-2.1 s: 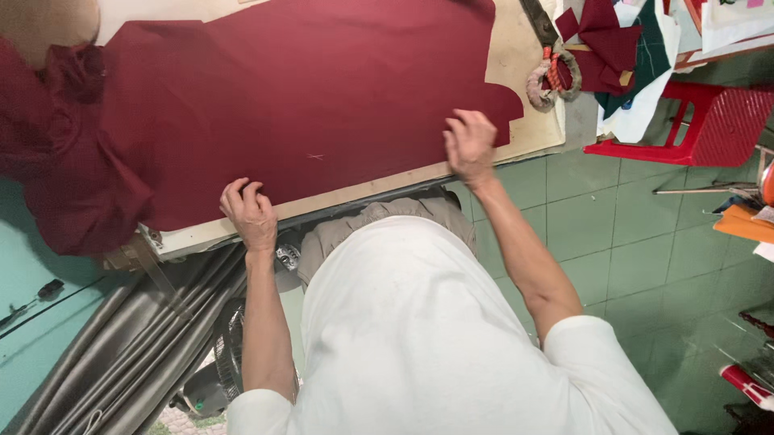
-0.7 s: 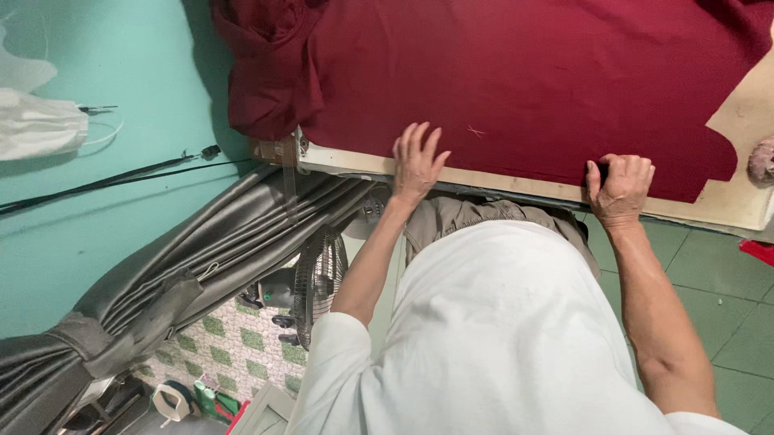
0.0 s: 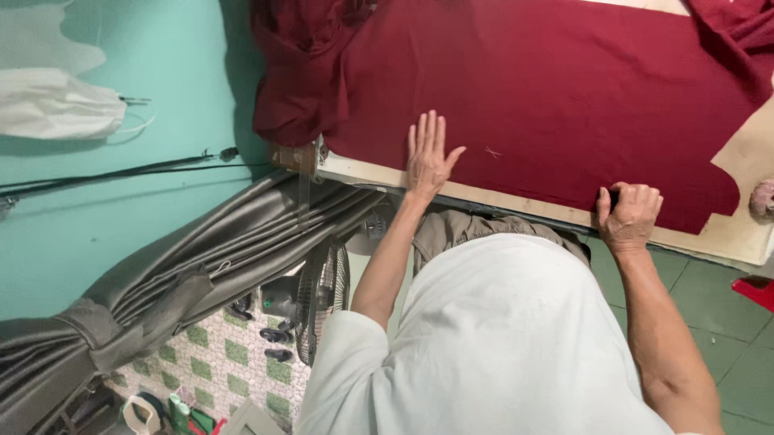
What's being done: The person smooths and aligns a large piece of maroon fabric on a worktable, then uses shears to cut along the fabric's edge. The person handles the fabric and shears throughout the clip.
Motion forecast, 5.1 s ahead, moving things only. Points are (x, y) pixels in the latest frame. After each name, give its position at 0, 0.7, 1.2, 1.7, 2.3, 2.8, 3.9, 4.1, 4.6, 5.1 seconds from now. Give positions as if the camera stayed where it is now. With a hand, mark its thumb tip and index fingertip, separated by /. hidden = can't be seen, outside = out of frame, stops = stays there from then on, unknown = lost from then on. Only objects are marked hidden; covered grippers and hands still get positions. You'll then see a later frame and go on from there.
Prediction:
large maroon fabric: (514, 97) (516, 96) (510, 100) (505, 102) (510, 102) (475, 83) (488, 92) (488, 91) (506, 84) (508, 91)
left hand: (463, 146)/(441, 115) (420, 92)/(419, 94) (304, 166)/(305, 165) (441, 184)/(436, 158) (416, 165)/(410, 154) (442, 150)/(440, 138) (576, 102)/(570, 104) (580, 130)/(576, 125) (591, 170)/(596, 154) (634, 218)/(647, 200)
right hand: (602, 186)/(617, 187) (602, 187)/(617, 188) (603, 186)/(616, 188) (602, 184)/(615, 186) (601, 186)/(615, 186) (606, 187)/(618, 187) (585, 164)/(592, 155) (588, 164)/(594, 154) (684, 207)/(687, 199) (720, 218)/(734, 219)

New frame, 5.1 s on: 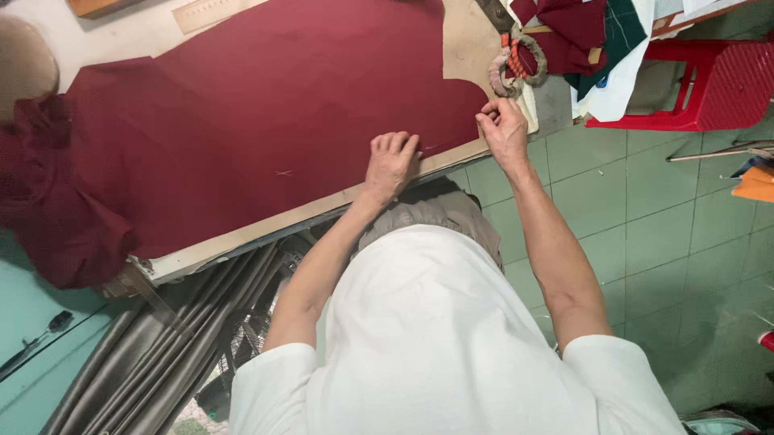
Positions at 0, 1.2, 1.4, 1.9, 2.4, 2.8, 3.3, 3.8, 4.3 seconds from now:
large maroon fabric: (248, 118) (254, 129) (261, 121) (274, 116) (241, 128) (246, 126) (245, 113) stops
left hand: (422, 155)/(418, 137) (444, 146)/(443, 131) (395, 147)/(385, 136) (358, 161)/(338, 151) (359, 158)/(351, 148) (442, 159)/(441, 148) (380, 191)/(378, 184) (377, 200)/(373, 194) (431, 163)/(433, 153)
right hand: (477, 117)/(484, 112) (455, 114)/(456, 102) (455, 118)/(456, 103) (451, 124)/(449, 112) (467, 101)/(466, 94) (477, 98)/(474, 91) (501, 94)/(501, 91) (497, 80)/(498, 77) (502, 67)/(511, 48)

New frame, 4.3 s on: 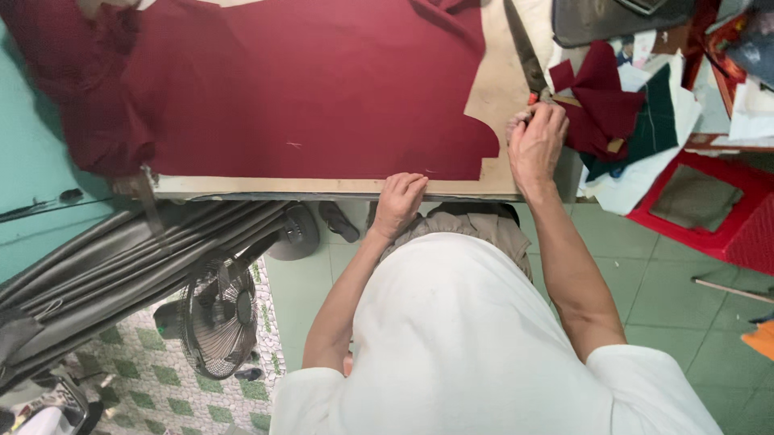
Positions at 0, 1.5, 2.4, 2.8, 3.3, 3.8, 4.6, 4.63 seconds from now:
large shears with cloth-wrapped handles: (535, 89) (476, 255) (462, 236) (463, 234) (463, 233) (463, 233) (461, 223) (461, 222)
left hand: (422, 187)/(427, 179) (446, 150)/(453, 141) (455, 163)/(462, 146) stops
right hand: (520, 126)/(532, 112) (466, 276)/(468, 285) (448, 253)/(448, 263) (450, 252)/(447, 261) (450, 254)/(445, 261) (451, 251)/(444, 257) (448, 244)/(440, 250) (448, 244)/(440, 250)

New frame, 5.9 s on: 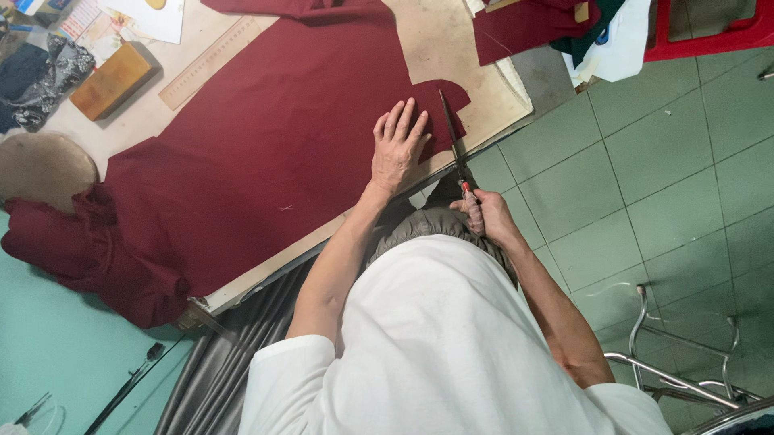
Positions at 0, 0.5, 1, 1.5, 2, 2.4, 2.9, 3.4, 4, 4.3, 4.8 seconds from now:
large shears with cloth-wrapped handles: (462, 169) (458, 162) (492, 162) (532, 82) (537, 60) (559, 96) (526, 106) (530, 96) stops
small curved maroon fabric offcut: hidden (457, 104) (457, 104) (467, 98) outside outside stops
left hand: (431, 133)/(428, 112) (430, 134)/(424, 109) (438, 131)/(434, 111) (460, 101)/(460, 98) (439, 4)/outside (430, 172)/(429, 168) (468, 153)/(469, 148) (459, 145)/(464, 140) stops
right hand: (447, 201)/(458, 206) (448, 188)/(455, 196) (484, 187)/(490, 199) (540, 125)/(551, 125) (554, 101)/(565, 100) (587, 84)/(596, 99) (553, 91)/(569, 93) (565, 79)/(578, 76) (556, 89)/(568, 83) (555, 94)/(578, 87) (558, 86)/(575, 86)

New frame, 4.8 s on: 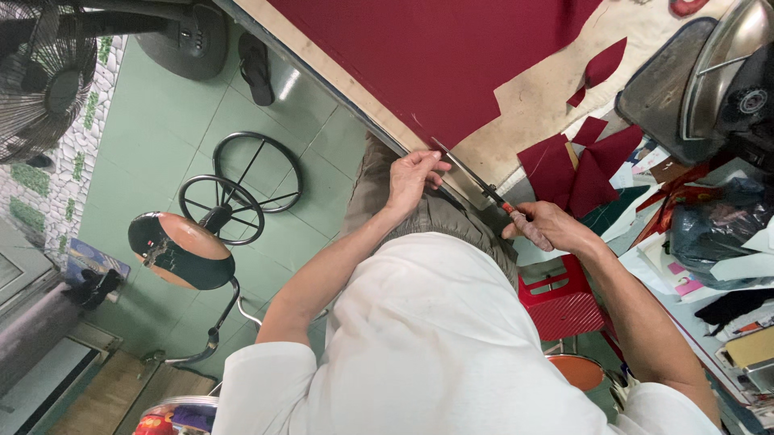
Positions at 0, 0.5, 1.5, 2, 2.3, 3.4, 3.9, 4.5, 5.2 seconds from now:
large shears with cloth-wrapped handles: (492, 193) (492, 192) (473, 178) (464, 171) (458, 165) (442, 147) (430, 137) (418, 129) (407, 116)
right hand: (507, 218)/(506, 228) (509, 215)/(513, 232) (492, 198)/(496, 217) (485, 188)/(488, 208) (479, 181)/(483, 202) (458, 166)/(463, 183) (450, 158)/(457, 174) (436, 154)/(442, 166) (421, 149)/(430, 154)

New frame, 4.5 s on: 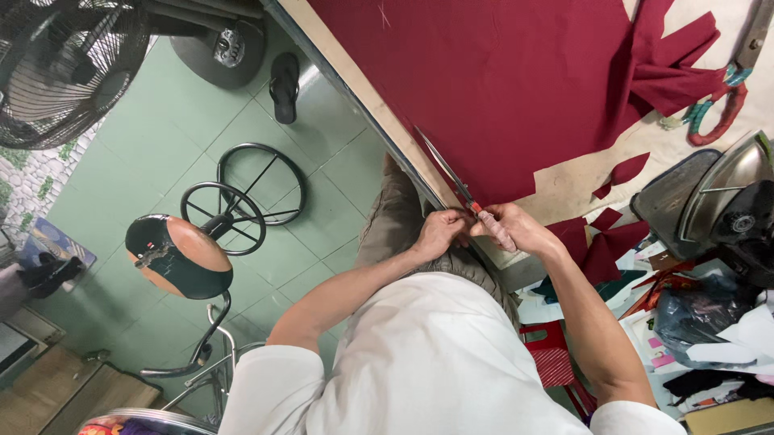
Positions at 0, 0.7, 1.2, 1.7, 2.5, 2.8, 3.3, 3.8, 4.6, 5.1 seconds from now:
large shears with cloth-wrapped handles: (466, 193) (457, 181) (450, 172) (441, 162) (433, 151) (427, 142) (419, 135) (409, 124) (392, 105) (387, 98)
left hand: (470, 222)/(474, 223) (470, 219)/(475, 223) (429, 189)/(432, 193) (374, 125)/(377, 126) (322, 87)/(327, 89) (318, 116)/(323, 118) (323, 163)/(327, 164) (322, 185)/(324, 188) (316, 179)/(320, 181) (316, 173)/(320, 176)
right hand: (479, 218)/(482, 230) (466, 211)/(473, 218) (458, 195)/(462, 207) (450, 192)/(456, 200) (441, 177)/(445, 185) (435, 168)/(437, 179) (427, 160)/(433, 170) (417, 152)/(427, 161) (395, 139)/(409, 145) (391, 131)/(404, 137)

